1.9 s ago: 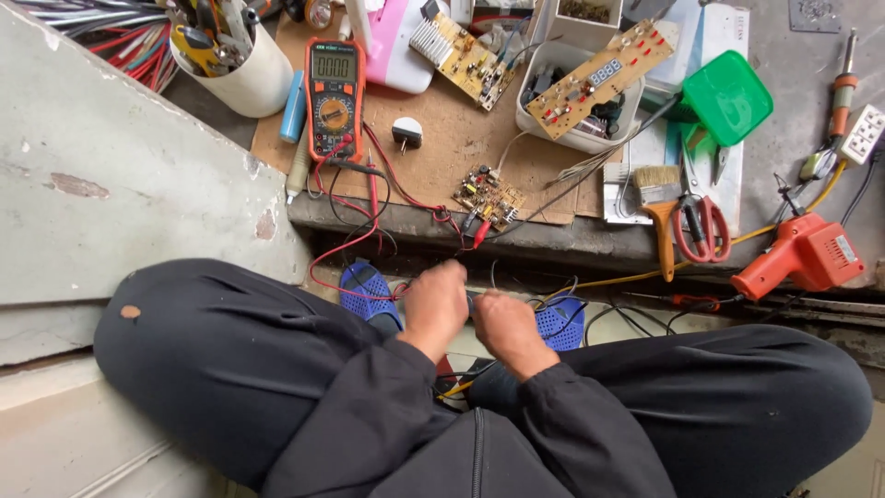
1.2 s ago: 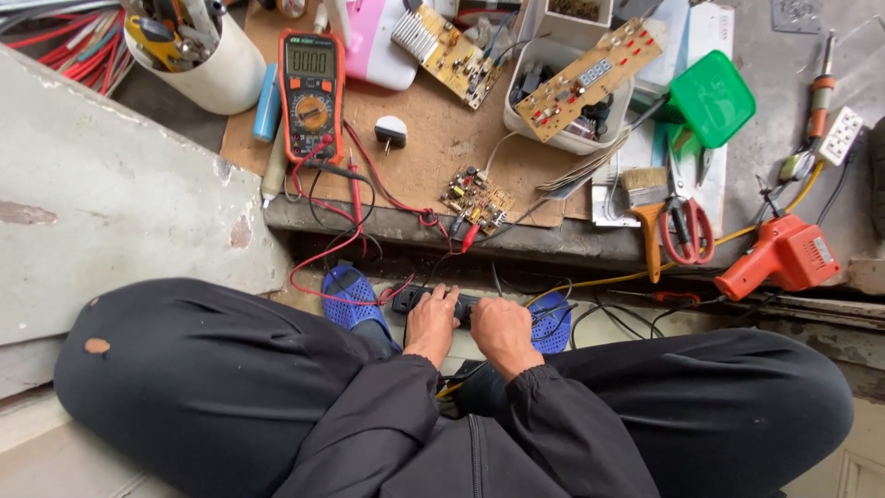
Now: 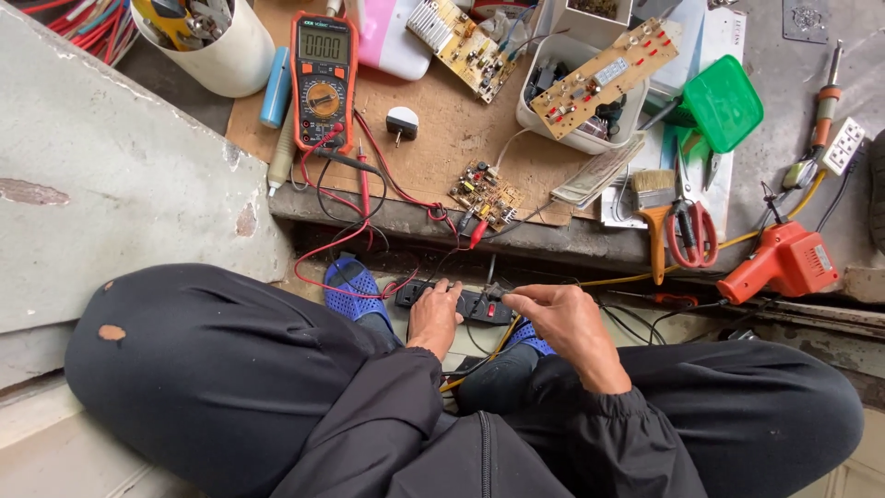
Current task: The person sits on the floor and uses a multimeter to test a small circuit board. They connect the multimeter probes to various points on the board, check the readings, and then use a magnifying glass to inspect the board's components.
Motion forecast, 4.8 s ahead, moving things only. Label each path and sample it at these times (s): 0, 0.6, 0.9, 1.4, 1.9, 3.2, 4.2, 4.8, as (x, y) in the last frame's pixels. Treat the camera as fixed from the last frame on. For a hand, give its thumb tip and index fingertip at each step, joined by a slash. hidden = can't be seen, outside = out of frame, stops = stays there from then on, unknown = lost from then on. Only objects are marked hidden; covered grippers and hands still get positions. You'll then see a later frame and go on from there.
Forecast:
power plug with thin black cord: (494, 292) (557, 245) (468, 294) (490, 291) hidden hidden hidden hidden
left hand: (462, 316)/(458, 284) (476, 281)/(482, 283) (531, 346)/(525, 350) (444, 316)/(441, 328) (443, 309)/(444, 326) (464, 308)/(455, 325) (465, 224)/(456, 218) (478, 224)/(470, 223)
right hand: (513, 302)/(516, 295) (568, 258)/(569, 259) (477, 296)/(482, 291) (492, 314)/(498, 311) (478, 314)/(484, 290) (491, 294)/(490, 286) (474, 231)/(471, 241) (485, 230)/(485, 230)

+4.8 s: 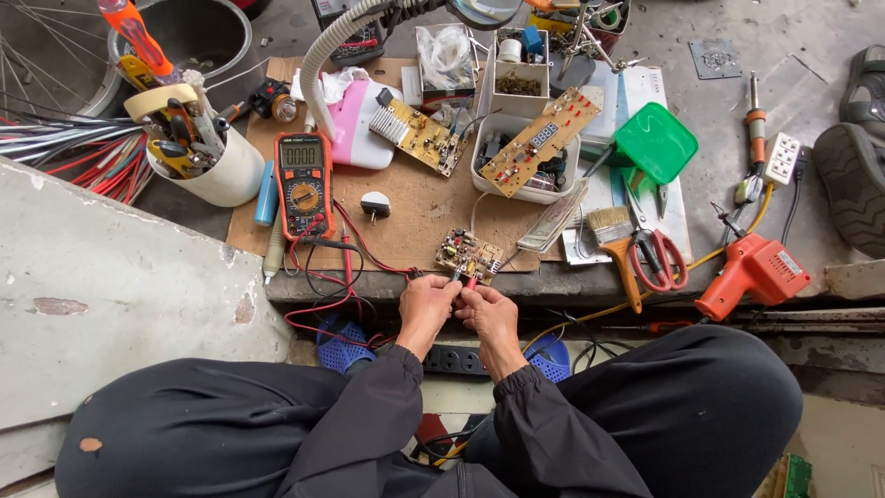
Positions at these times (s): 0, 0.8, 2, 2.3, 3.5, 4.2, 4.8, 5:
small brown circuit board: (469, 256) (465, 254) (465, 258) (466, 251) (447, 257) (449, 259) (458, 224) (468, 214)
red alligator clip lead: (469, 285) (464, 299) (467, 306) (412, 271) (418, 283) (418, 284) (405, 294) (400, 297)
black alligator clip lead: (454, 277) (451, 276) (445, 274) (394, 260) (397, 262) (398, 264) (391, 270) (388, 273)
left hand: (459, 286)/(453, 286) (456, 281)/(453, 288) (448, 277)/(448, 288) (405, 276)/(390, 261) (438, 289)/(414, 256) (438, 291)/(414, 259) (459, 244)/(445, 189) (463, 232)/(454, 165)
right hand: (465, 291)/(467, 290) (463, 304)/(466, 319) (484, 283)/(479, 285) (484, 280)/(478, 279) (471, 282)/(461, 285) (471, 285)/(467, 286) (487, 228)/(478, 243) (497, 205)/(495, 220)

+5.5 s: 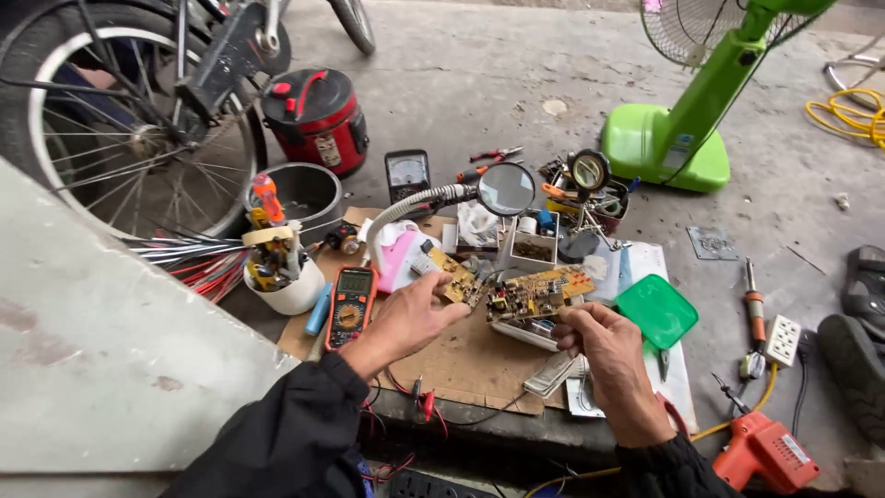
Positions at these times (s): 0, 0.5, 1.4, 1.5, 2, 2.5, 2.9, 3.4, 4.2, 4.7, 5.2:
small brown circuit board: (526, 300) (477, 326) (469, 335) (467, 336) (469, 336) (469, 338) stops
left hand: (461, 311)/(444, 280) (492, 342)/(448, 309) (478, 370)/(456, 292) (470, 371)/(458, 288) (462, 370)/(469, 286) (462, 370)/(471, 290) (469, 376)/(469, 287) (471, 382)/(459, 284) stops
right hand: (568, 313)/(561, 318) (491, 370)/(492, 368) (485, 384)/(476, 389) (511, 354)/(498, 358) (488, 312)/(480, 316) (483, 319)/(482, 321) (487, 319)/(484, 320) (505, 321)/(496, 323) (505, 326)/(496, 330) stops

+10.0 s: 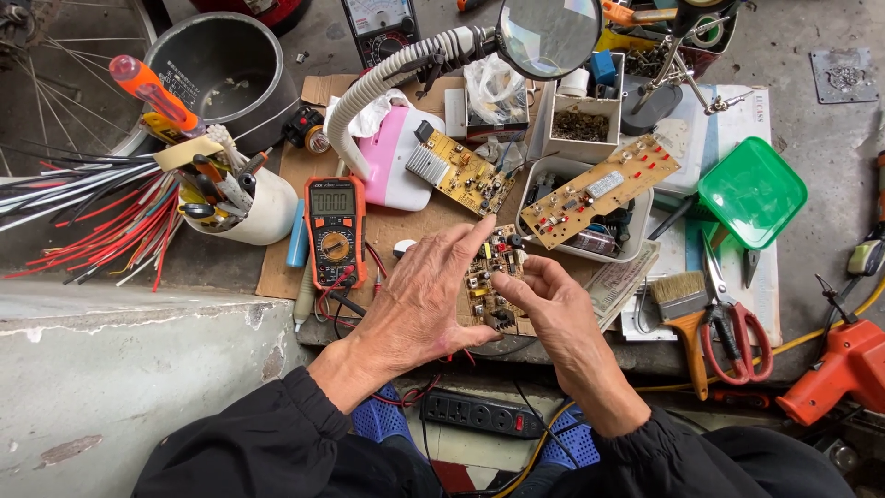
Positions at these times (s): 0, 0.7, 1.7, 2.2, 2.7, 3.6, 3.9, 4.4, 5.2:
small brown circuit board: (495, 277) (493, 278) (498, 275) (497, 266) (500, 253) (493, 252) (496, 257) (494, 253) (461, 256)
long circuit board with digit display: (599, 191) (599, 191) (599, 191) (599, 191) (599, 191) (599, 191) (599, 191) (601, 201) (652, 270)
left hand: (488, 334)/(488, 218) (486, 335)/(490, 218) (491, 331)/(499, 220) (478, 322)/(480, 202) (483, 305)/(462, 252) (464, 290)/(445, 269) (467, 290)/(450, 264) (475, 281)/(458, 258) (418, 292)/(411, 270)
right hand: (500, 283)/(518, 264) (501, 281)/(501, 265) (500, 284)/(512, 259) (524, 275)/(513, 262) (529, 272)/(518, 266) (508, 288)/(507, 271) (541, 283)/(529, 275) (612, 214)/(631, 223) (642, 296)/(637, 291)

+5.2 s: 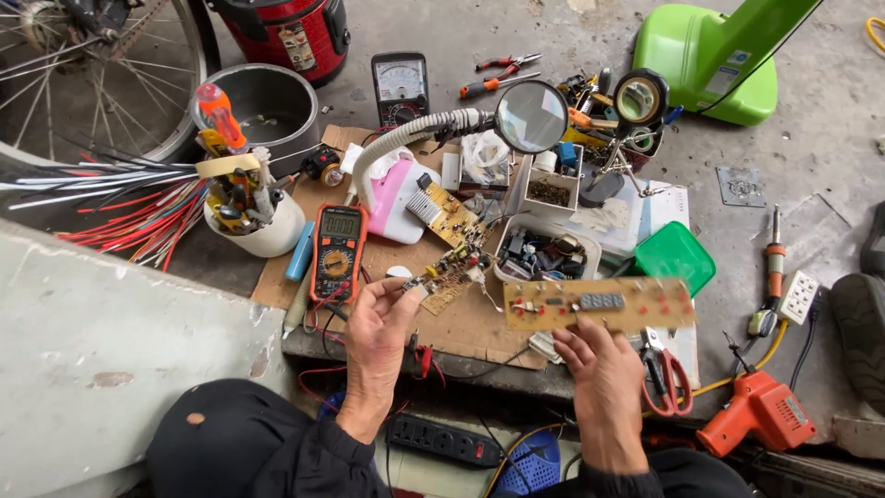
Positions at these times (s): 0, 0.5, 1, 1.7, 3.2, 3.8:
small brown circuit board: (451, 274) (422, 313) (416, 321) (414, 328) (441, 292) (466, 296)
long circuit board with digit display: (597, 304) (573, 364) (554, 370) (547, 372) (517, 358) (504, 338)
left hand: (414, 299)/(407, 282) (377, 338)/(378, 318) (369, 339)/(373, 322) (368, 339)/(376, 325) (418, 335)/(436, 326) (448, 324)/(456, 322)
right hand: (589, 325)/(586, 322) (577, 386)/(576, 387) (559, 388)/(554, 386) (554, 391)/(549, 389) (517, 377)/(512, 371) (491, 364)/(530, 323)

